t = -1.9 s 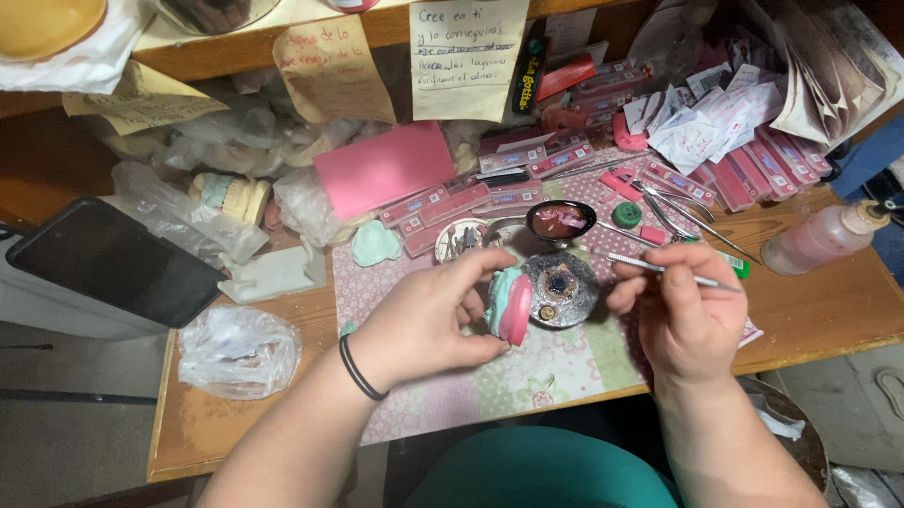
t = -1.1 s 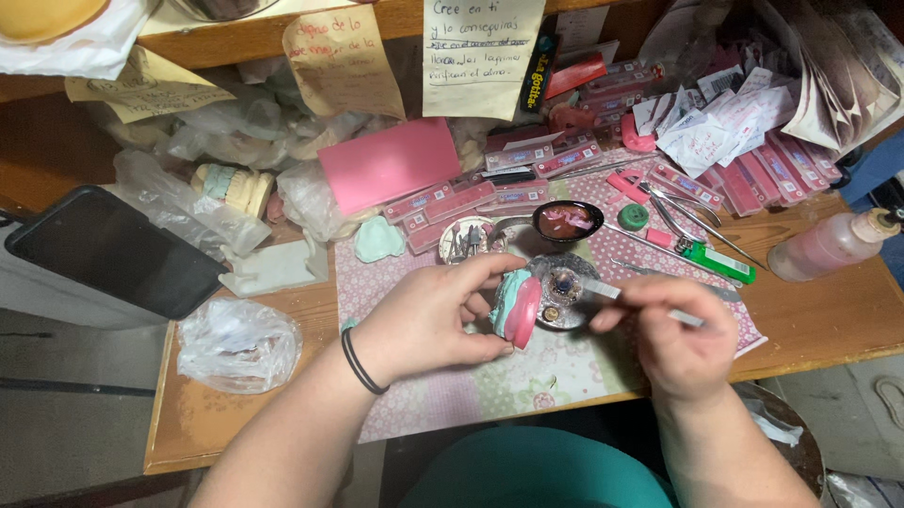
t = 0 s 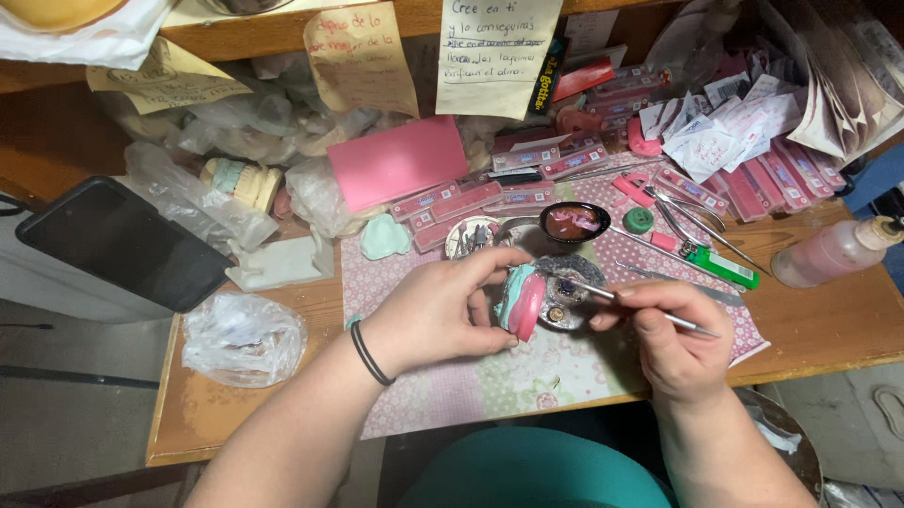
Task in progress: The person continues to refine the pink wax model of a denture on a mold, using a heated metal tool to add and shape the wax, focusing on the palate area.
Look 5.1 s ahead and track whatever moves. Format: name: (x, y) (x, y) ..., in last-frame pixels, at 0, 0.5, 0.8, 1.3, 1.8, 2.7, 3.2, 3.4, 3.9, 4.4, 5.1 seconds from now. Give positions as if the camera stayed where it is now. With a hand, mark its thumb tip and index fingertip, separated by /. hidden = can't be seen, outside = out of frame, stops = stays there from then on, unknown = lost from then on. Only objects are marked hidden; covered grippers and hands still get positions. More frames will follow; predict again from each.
teal dental mold with pink wax: (523, 301) (523, 301) (521, 297) (518, 291) (519, 288) (517, 287) (533, 362) (528, 352) (521, 344) (522, 298) (521, 297)
metal wax carving tool: (630, 302) (632, 303) (635, 309) (669, 275) (665, 277) (663, 292) (665, 293) (664, 292) (659, 281) (669, 256) (622, 312)
left hand: (510, 345)/(526, 264) (510, 343)/(526, 260) (507, 342)/(524, 259) (507, 340)/(524, 256) (507, 331)/(523, 249) (507, 334)/(514, 251) (519, 404)/(549, 319) (513, 394)/(538, 313) (506, 386)/(534, 306) (512, 347)/(523, 256) (509, 344)/(518, 255)
right hand: (641, 320)/(623, 303) (649, 320)/(628, 301) (648, 328)/(625, 308) (672, 267)/(657, 261) (670, 273)/(654, 264) (655, 285)/(642, 284) (671, 276)/(651, 282) (677, 276)/(656, 281) (664, 271)/(643, 272) (677, 254)/(662, 246) (643, 327)/(623, 315)

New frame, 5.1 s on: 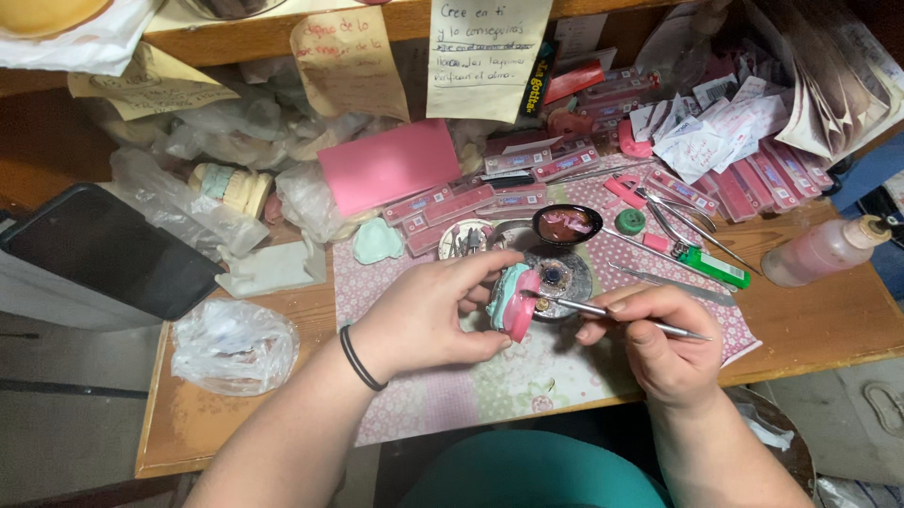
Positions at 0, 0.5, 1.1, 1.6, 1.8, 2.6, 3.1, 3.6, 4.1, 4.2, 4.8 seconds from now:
metal wax carving tool: (616, 315) (614, 321) (623, 313) (630, 304) (620, 314) (624, 307) (618, 327) (626, 328) (622, 306) (619, 310) (656, 262)
right hand: (637, 329)/(617, 317) (630, 342)/(609, 323) (647, 339)/(621, 317) (650, 324)/(625, 300) (649, 329)/(623, 306) (646, 322)/(623, 303) (626, 347)/(600, 326) (628, 349)/(603, 326) (648, 329)/(622, 298) (641, 337)/(615, 306) (666, 261)/(651, 250)

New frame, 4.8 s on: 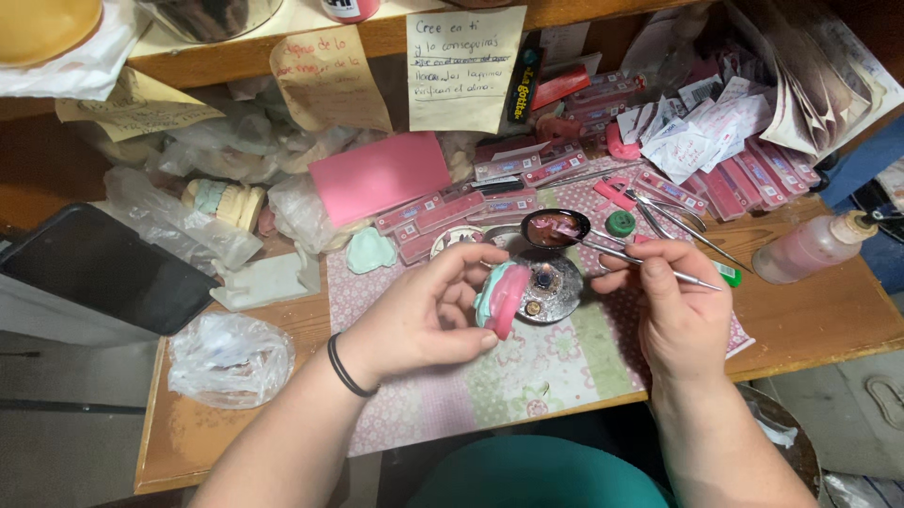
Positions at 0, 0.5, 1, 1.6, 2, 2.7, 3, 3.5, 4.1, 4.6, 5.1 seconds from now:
metal wax carving tool: (643, 262) (639, 273) (598, 329) (639, 269) (634, 264) (596, 322) (595, 332) (602, 341) (627, 293) stops
right hand: (651, 262)/(637, 251) (650, 276)/(630, 266) (607, 351)/(587, 331) (645, 270)/(629, 257) (640, 260)/(622, 250) (600, 344)/(579, 324) (600, 352)/(576, 334) (612, 363)/(588, 343) (622, 293)/(616, 287) stops

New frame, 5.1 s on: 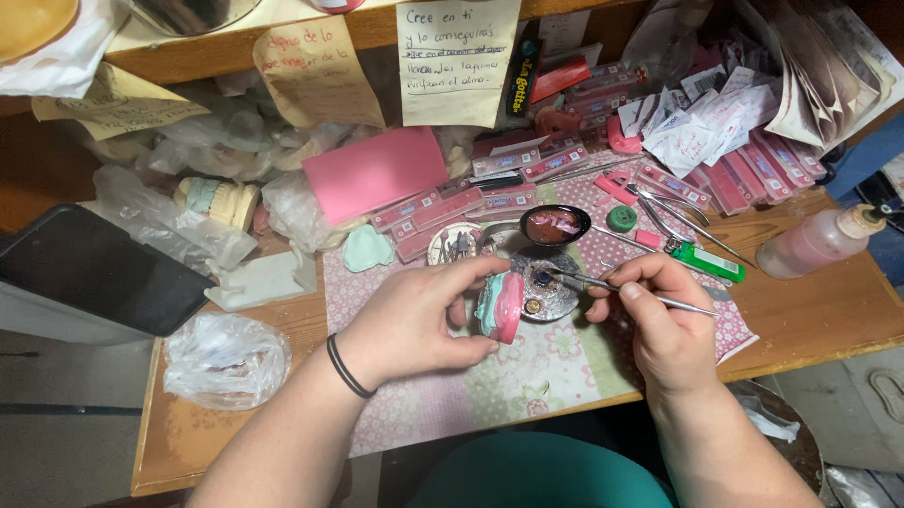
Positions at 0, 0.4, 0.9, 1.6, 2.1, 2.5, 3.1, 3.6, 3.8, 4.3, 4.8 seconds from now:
metal wax carving tool: (627, 292) (625, 292) (625, 293) (602, 346) (588, 356) (598, 355) (599, 325) (608, 325) (609, 328) (608, 325) (647, 281)
right hand: (620, 292)/(615, 285) (618, 293)/(611, 286) (619, 291)/(612, 287) (605, 359)/(576, 343) (594, 370)/(564, 350) (596, 362)/(569, 343) (605, 347)/(579, 322) (612, 344)/(583, 320) (612, 343)/(583, 321) (615, 346)/(586, 323) (652, 282)/(633, 257)

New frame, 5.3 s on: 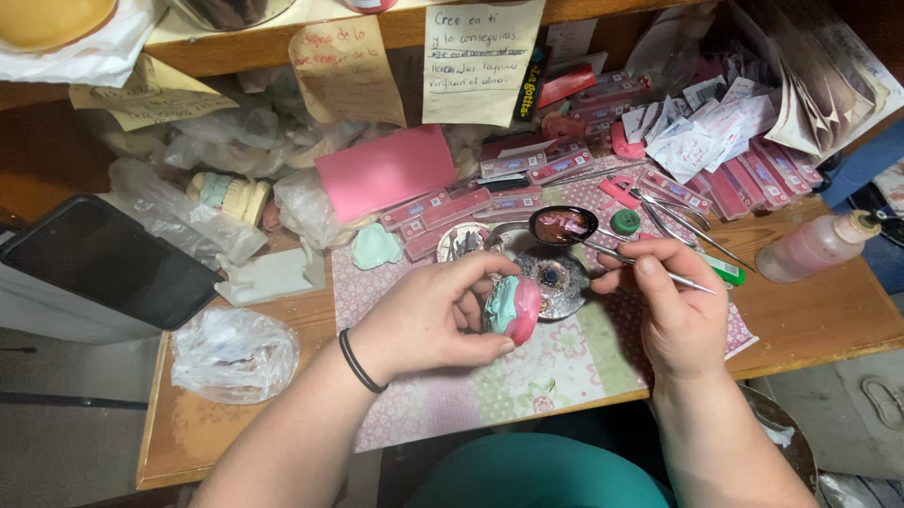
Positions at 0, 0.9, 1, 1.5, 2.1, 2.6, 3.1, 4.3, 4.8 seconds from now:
teal dental mold with pink wax: (514, 308) (510, 302) (510, 303) (507, 296) (491, 278) (505, 294) (509, 299) stops
metal wax carving tool: (643, 264) (615, 328) (616, 340) (641, 295) (629, 291) stops
left hand: (509, 349)/(513, 270) (500, 340)/(510, 275) (501, 342)/(510, 274) (498, 334)/(503, 254) (483, 293)/(510, 240) (503, 338)/(508, 255) (509, 349)/(509, 264) stops
right hand: (641, 260)/(624, 248) (620, 346)/(600, 325) (624, 359)/(597, 338) (637, 292)/(612, 278) (621, 287)/(608, 281) stops

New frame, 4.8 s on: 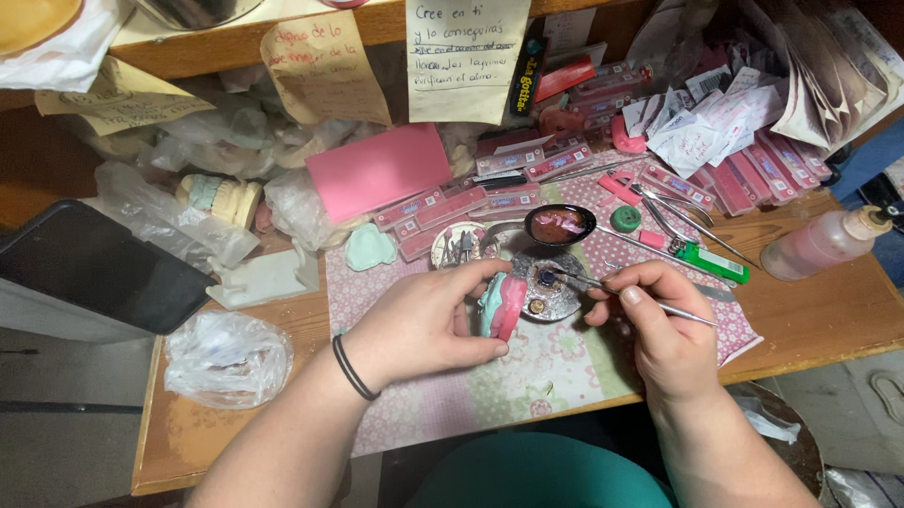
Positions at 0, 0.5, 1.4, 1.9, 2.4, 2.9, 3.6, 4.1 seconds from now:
metal wax carving tool: (630, 295) (602, 346) (600, 343) (604, 342) (615, 345) (618, 347) (607, 353) (610, 327)
left hand: (501, 354)/(504, 269) (501, 354)/(512, 274) (502, 358)/(511, 279) (503, 356)/(512, 275) stops
right hand: (622, 294)/(611, 286) (604, 354)/(576, 340) (604, 356)/(574, 340) (605, 351)/(577, 338) (612, 352)/(585, 338) (615, 361)/(590, 342) (606, 365)/(579, 346) (614, 339)/(586, 321)

